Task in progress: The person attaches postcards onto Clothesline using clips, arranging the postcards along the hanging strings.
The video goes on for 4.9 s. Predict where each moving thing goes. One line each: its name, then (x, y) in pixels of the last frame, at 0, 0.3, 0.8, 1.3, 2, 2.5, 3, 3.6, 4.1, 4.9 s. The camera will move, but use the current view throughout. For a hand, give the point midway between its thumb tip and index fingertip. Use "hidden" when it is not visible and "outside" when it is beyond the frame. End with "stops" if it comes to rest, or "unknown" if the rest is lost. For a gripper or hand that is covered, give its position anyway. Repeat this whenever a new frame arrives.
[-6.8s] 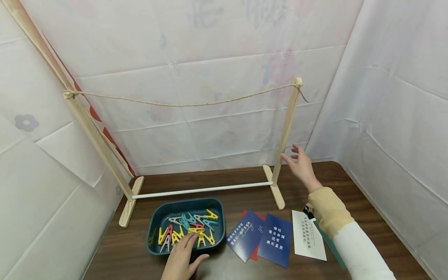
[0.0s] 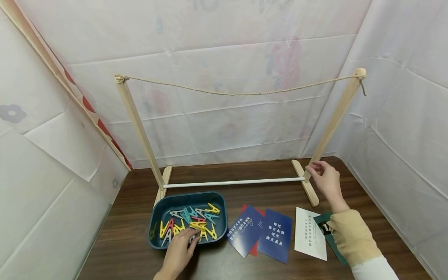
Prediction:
left hand: (194, 237) (194, 232) (196, 226) (199, 227) (199, 228) (198, 227) (197, 225) stops
right hand: (305, 165) (291, 175) (266, 191) (244, 205) (221, 218) (219, 222) stops

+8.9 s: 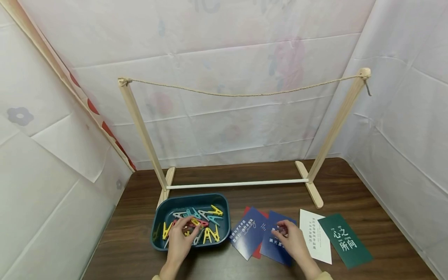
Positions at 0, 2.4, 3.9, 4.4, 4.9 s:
dark green postcard: (345, 240) hidden hidden hidden (335, 233)
yellow clothespin: (195, 222) (192, 219) (189, 210) (186, 199) (187, 191)
left hand: (191, 223) (188, 220) (187, 212) (183, 201) (183, 192)

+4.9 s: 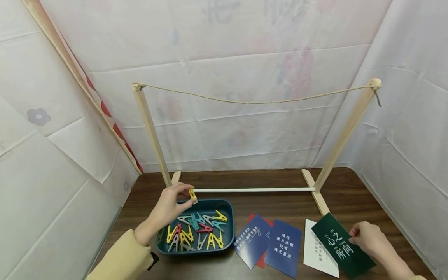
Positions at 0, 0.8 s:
dark green postcard: (342, 245) (281, 222)
yellow clothespin: (193, 195) (188, 183)
left hand: (189, 196) (184, 181)
right hand: (346, 241) (286, 219)

